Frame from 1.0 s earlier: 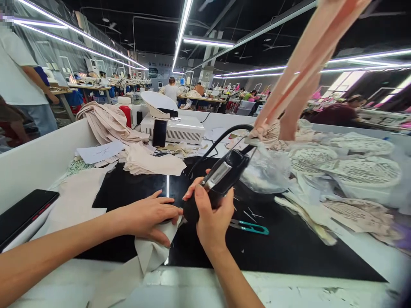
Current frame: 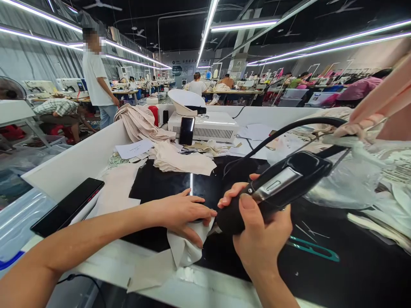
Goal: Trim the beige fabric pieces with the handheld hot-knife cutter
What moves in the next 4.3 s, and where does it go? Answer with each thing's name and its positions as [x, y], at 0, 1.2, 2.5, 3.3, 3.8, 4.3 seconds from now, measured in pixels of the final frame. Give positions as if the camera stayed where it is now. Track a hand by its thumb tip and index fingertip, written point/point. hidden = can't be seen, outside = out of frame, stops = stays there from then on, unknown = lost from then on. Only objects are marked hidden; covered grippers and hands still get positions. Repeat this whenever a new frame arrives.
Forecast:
black handheld hot-knife cutter: [275, 187] [268, 193] [286, 199] [298, 202] [294, 206] [306, 211]
beige fabric piece: [178, 252] [178, 250] [180, 238] [182, 233] [183, 235] [181, 238]
left hand: [197, 245]/[209, 230] [199, 251]/[208, 229] [175, 224]/[188, 230] [182, 205]/[196, 210] [183, 212]/[198, 216] [180, 216]/[193, 218]
right hand: [237, 187]/[251, 182] [227, 195]/[244, 185] [246, 193]/[257, 186] [251, 195]/[266, 190] [249, 200]/[264, 191] [252, 207]/[267, 197]

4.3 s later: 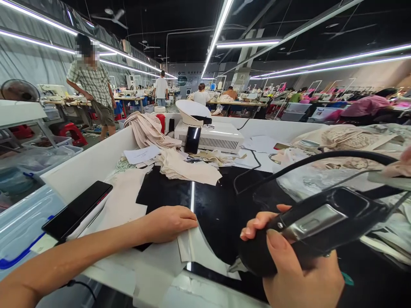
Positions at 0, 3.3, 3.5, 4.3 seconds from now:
black handheld hot-knife cutter: [315, 228] hidden hidden [250, 178]
beige fabric piece: [185, 248] [187, 261] [189, 262] [187, 259]
left hand: [184, 225]/[197, 228] [189, 234]/[196, 235] stops

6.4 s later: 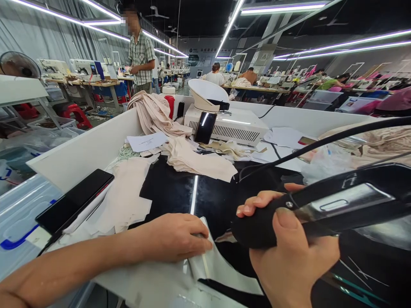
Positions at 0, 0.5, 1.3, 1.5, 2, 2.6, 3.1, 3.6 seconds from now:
black handheld hot-knife cutter: [329, 207] [334, 211] [348, 222] [354, 225] [374, 241] outside outside outside
beige fabric piece: [196, 263] [197, 262] [199, 267] [200, 268] [202, 269] [208, 262] [195, 240] [194, 239]
left hand: [205, 247]/[208, 249] [204, 249]/[207, 250] [212, 260]/[215, 258] [212, 260]/[215, 258] [210, 259]/[214, 258] [213, 261]/[212, 257] [210, 261]/[212, 265] [217, 272]/[223, 271]
right hand: [265, 194]/[286, 186] [265, 197]/[286, 189] [272, 206]/[292, 196] [276, 208]/[297, 200] [285, 217]/[307, 208] [317, 234]/[334, 221] [307, 236]/[345, 230] [312, 234]/[333, 225]

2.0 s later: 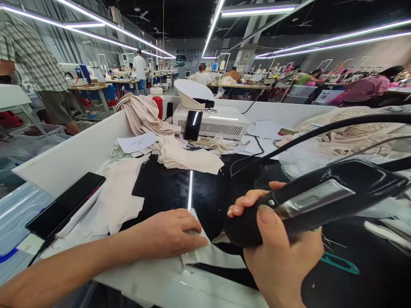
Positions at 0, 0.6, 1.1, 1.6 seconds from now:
black handheld hot-knife cutter: [315, 204] [346, 216] [352, 224] [349, 222]
beige fabric piece: [195, 255] [200, 249] [188, 231] [187, 230]
left hand: [201, 245]/[205, 245] [204, 246]/[204, 243] [202, 248]/[205, 252] [209, 257]/[214, 255]
right hand: [253, 194]/[272, 186] [276, 205]/[293, 195] [271, 208]/[300, 201] [272, 206]/[291, 197]

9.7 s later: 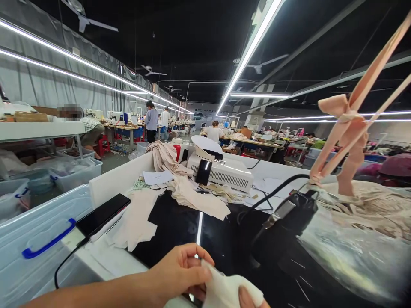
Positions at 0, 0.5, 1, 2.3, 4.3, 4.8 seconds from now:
beige fabric piece: [225, 289] [191, 238] [199, 198] stops
beige fabric piece: [137, 218] [137, 218] [137, 218] [134, 210] [192, 280] [184, 266]
left hand: [223, 276]/[209, 267] [207, 217]/[203, 228] [194, 177]/[190, 177] [163, 189]/[162, 187] [209, 261]/[198, 265] [205, 249]/[197, 259]

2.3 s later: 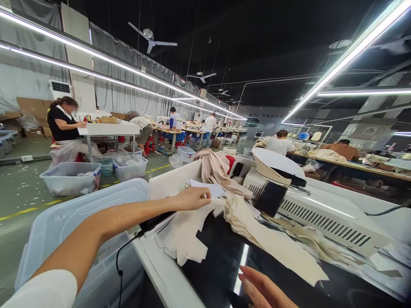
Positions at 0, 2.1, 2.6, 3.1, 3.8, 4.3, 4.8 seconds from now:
beige fabric piece: [189, 226] outside outside outside outside outside outside
left hand: [215, 207]/[213, 204] outside outside [277, 292]/[266, 304] outside outside outside

